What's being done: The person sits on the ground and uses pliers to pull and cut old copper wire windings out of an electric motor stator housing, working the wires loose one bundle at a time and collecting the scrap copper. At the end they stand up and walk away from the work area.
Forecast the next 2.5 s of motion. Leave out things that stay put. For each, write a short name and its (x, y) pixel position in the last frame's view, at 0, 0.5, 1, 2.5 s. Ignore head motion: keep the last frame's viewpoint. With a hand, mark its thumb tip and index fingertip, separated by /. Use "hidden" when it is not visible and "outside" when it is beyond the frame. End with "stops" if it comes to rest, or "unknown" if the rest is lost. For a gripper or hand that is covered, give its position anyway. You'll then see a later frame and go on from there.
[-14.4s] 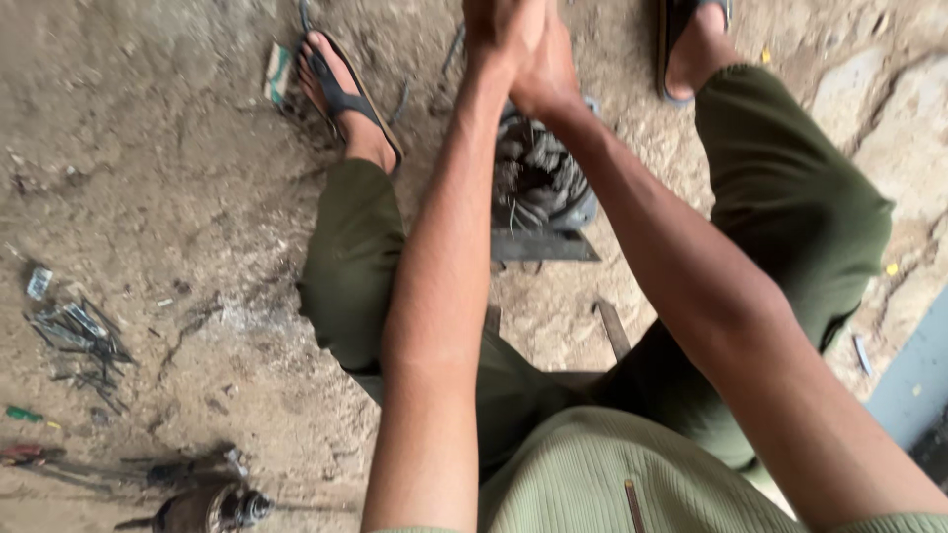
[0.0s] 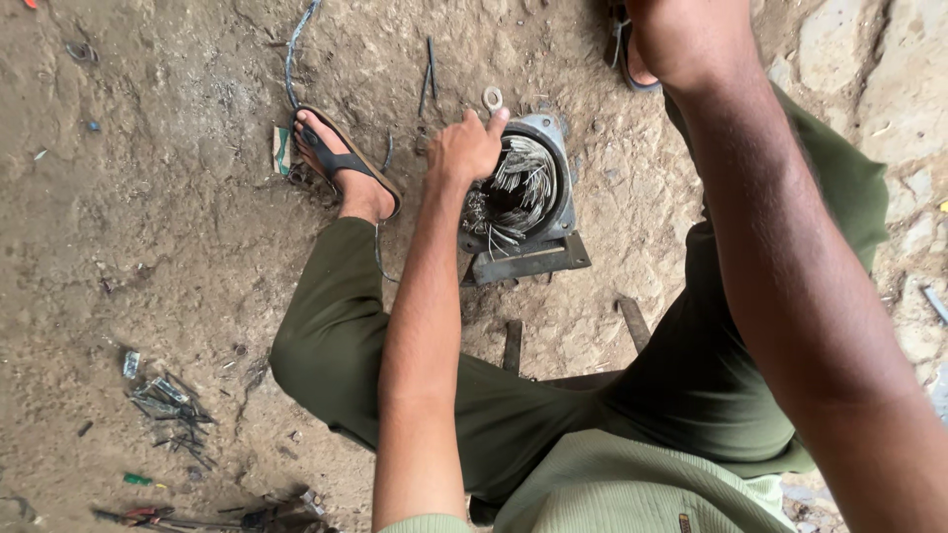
bundle of old copper wire strands: hidden (481, 97) (445, 236) (483, 229)
left hand: (500, 110)/(471, 123) (505, 96)/(485, 104) (466, 230)/(451, 232) (485, 232)/(499, 249)

